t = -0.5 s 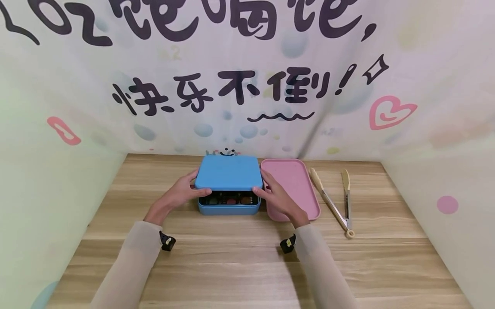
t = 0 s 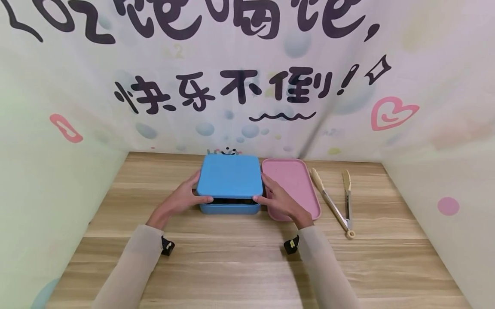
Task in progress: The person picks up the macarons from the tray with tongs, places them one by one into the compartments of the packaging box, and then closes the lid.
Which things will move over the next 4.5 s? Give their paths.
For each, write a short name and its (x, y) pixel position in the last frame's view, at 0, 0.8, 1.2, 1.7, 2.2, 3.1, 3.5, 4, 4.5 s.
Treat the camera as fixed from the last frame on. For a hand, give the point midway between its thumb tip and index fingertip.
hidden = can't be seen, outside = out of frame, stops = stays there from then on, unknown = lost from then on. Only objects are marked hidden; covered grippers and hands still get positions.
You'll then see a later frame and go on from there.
left hand: (208, 181) (201, 181) (201, 181) (202, 180) (202, 169) (203, 167) (203, 183) (203, 184) unknown
right hand: (257, 183) (254, 184) (255, 183) (254, 184) (253, 172) (254, 167) (252, 181) (252, 182) unknown

